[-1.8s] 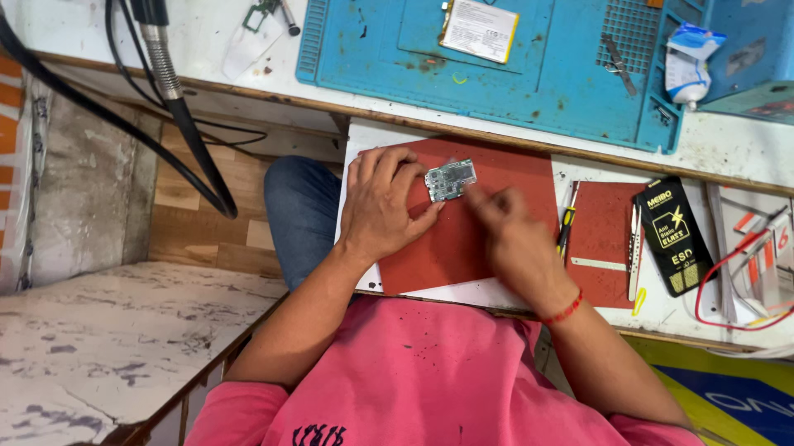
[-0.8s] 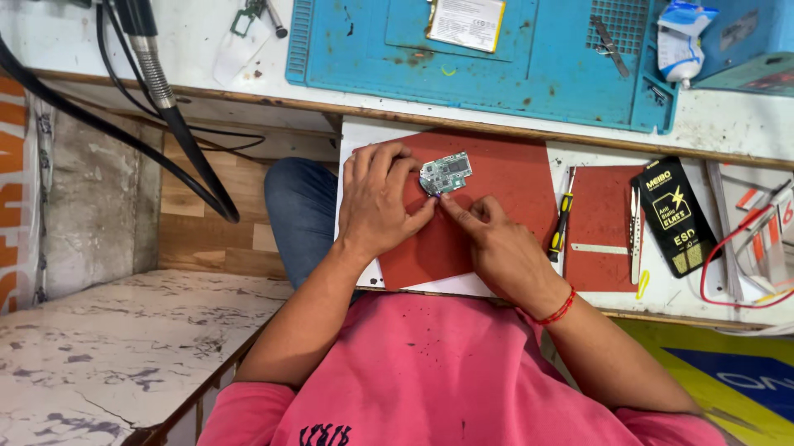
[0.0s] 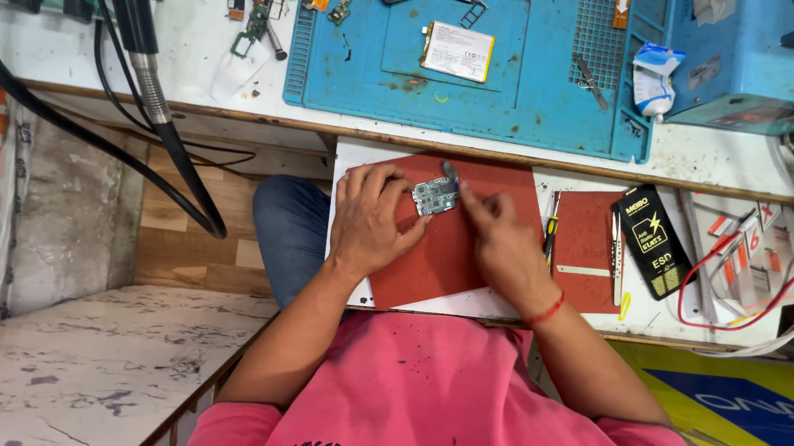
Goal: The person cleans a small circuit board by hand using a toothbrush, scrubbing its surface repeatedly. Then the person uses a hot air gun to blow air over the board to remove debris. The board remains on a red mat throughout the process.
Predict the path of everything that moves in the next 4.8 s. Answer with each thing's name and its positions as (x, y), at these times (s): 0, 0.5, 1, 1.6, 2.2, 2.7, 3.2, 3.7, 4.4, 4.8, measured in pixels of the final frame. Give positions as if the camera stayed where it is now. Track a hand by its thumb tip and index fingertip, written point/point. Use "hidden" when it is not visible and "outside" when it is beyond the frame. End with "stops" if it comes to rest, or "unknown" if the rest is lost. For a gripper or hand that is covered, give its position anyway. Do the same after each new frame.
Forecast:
toothbrush: (459, 185) (444, 208) (434, 213) (440, 190) (438, 207) (458, 190) (465, 182) (469, 184) (459, 194) (460, 193)
right hand: (488, 233)/(461, 190) (485, 245)/(450, 208) (476, 248)/(439, 207) (473, 241)/(446, 199) (476, 243)/(442, 203) (486, 228)/(458, 190) (490, 228)/(469, 193) (493, 227)/(472, 190) (489, 238)/(462, 197) (487, 236)/(462, 197)

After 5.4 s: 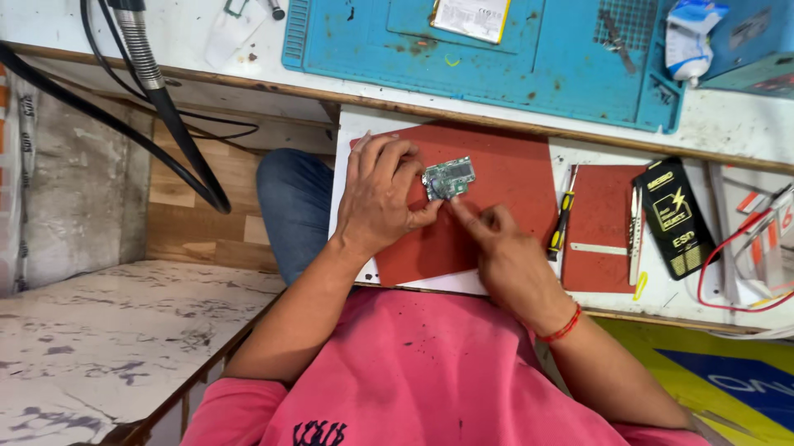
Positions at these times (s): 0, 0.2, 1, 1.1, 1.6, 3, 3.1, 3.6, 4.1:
toothbrush: (449, 198) (451, 197) (458, 190) (471, 170) (467, 180) (476, 167) (452, 199) stops
right hand: (491, 238)/(454, 192) (493, 239)/(457, 196) (495, 228)/(460, 188) (506, 217)/(478, 175) (502, 221)/(473, 179) (513, 216)/(482, 175) (501, 230)/(458, 196) (494, 235)/(450, 192) (490, 237)/(450, 194)

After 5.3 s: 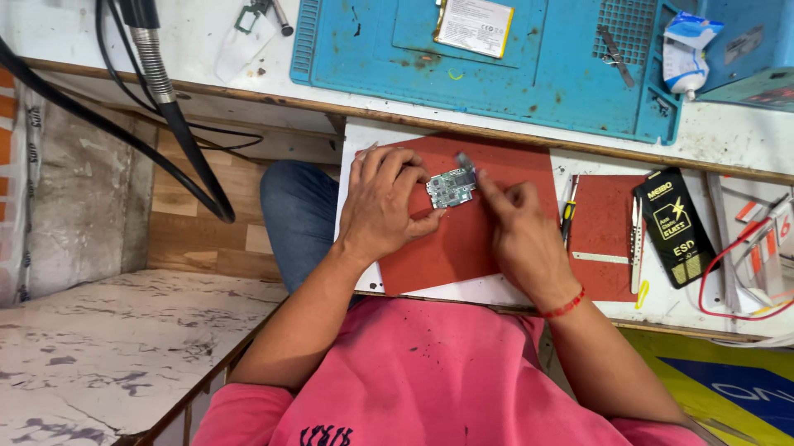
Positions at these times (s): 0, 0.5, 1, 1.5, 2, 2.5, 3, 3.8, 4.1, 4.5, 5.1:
toothbrush: (475, 173) (470, 183) (455, 199) (451, 201) (452, 192) (439, 206) (445, 203) (465, 181) (466, 172) (474, 173) (444, 203)
right hand: (506, 220)/(481, 178) (505, 235)/(475, 188) (495, 240)/(461, 199) (490, 235)/(460, 196) (492, 231)/(458, 189) (485, 243)/(446, 206) (491, 239)/(452, 197) (496, 222)/(463, 183) (504, 222)/(472, 182) (504, 231)/(469, 192) (493, 243)/(452, 200)

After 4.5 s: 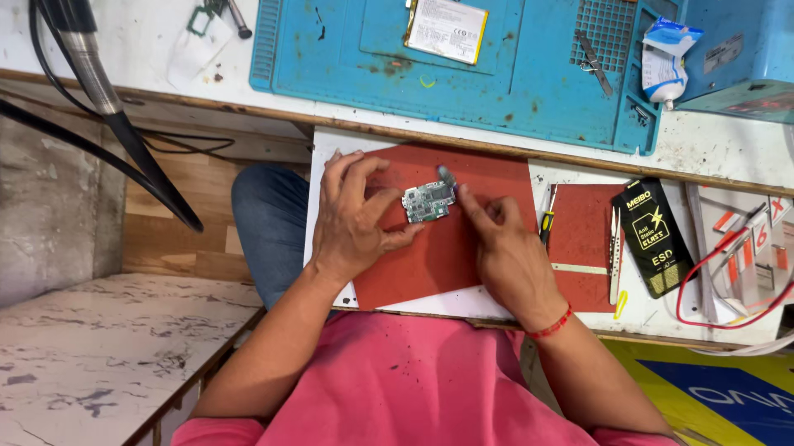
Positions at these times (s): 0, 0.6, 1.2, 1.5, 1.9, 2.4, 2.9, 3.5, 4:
toothbrush: (455, 187) (424, 218) (443, 201) (446, 187) (425, 216) (428, 214) (420, 217) (454, 185) (448, 184)
right hand: (487, 246)/(450, 207) (476, 259)/(433, 215) (482, 241)/(447, 202) (485, 236)/(447, 195) (475, 251)/(431, 210) (470, 250)/(436, 208) (468, 253)/(430, 214) (485, 244)/(455, 197) (481, 236)/(453, 191)

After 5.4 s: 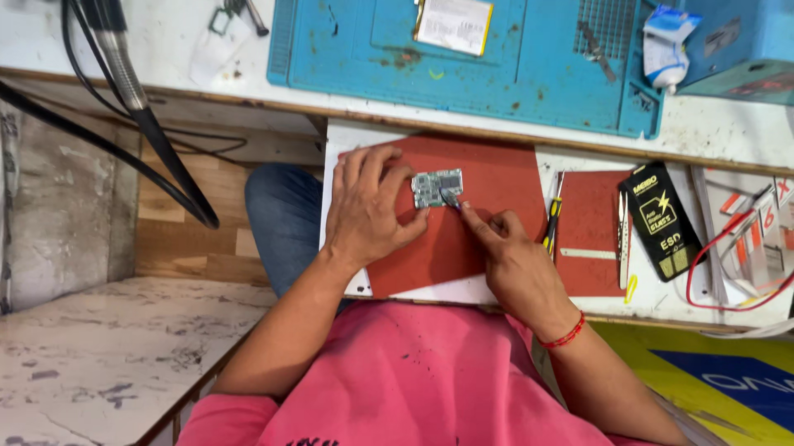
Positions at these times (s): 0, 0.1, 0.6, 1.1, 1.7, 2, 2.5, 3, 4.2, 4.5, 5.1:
toothbrush: (458, 206) (462, 208) (459, 198) (445, 203) (461, 201) (459, 213) (449, 193) (468, 171) (471, 171) (464, 188) (468, 184)
small green circuit board: (437, 188) (440, 188) (444, 188) (445, 186) (442, 215) (439, 221) (448, 187) stops
left hand: (425, 214)/(410, 174) (428, 213)/(410, 176) (433, 213)/(416, 173) (431, 212)/(418, 174) (430, 244)/(416, 210) (433, 244)/(417, 209) (435, 209)/(417, 171) (432, 211)/(418, 168) (433, 211)/(419, 172) stops
right hand: (502, 253)/(468, 207) (505, 252)/(469, 206) (499, 233)/(458, 191) (490, 236)/(450, 203) (494, 244)/(470, 213) (498, 255)/(467, 214) (486, 233)/(452, 190) (496, 213)/(475, 179) (495, 213)/(475, 177) (502, 226)/(468, 191) (499, 225)/(470, 189)

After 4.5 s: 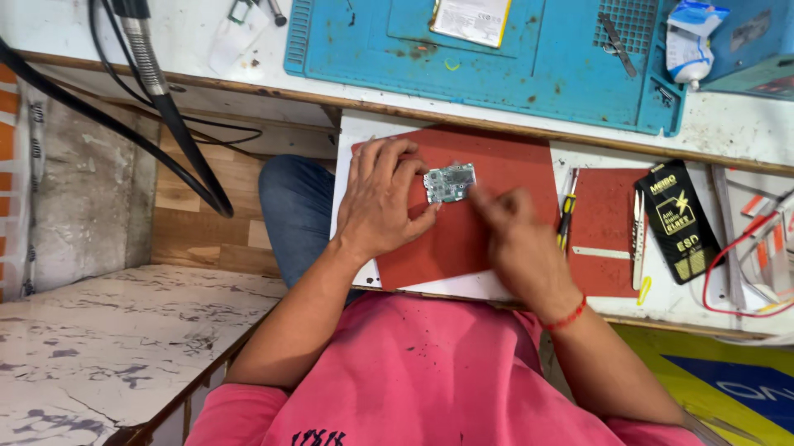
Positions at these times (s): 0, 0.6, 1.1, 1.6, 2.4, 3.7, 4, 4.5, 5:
toothbrush: (469, 186) (473, 183) (473, 177) (465, 175) (461, 175) (448, 188) (465, 170) (471, 174) (473, 173)
right hand: (506, 226)/(473, 190) (504, 225)/(475, 188) (502, 215)/(472, 177) (499, 216)/(472, 178) (495, 218)/(468, 176) (487, 227)/(451, 185) (497, 213)/(470, 174) (496, 217)/(472, 178) (501, 218)/(476, 177)

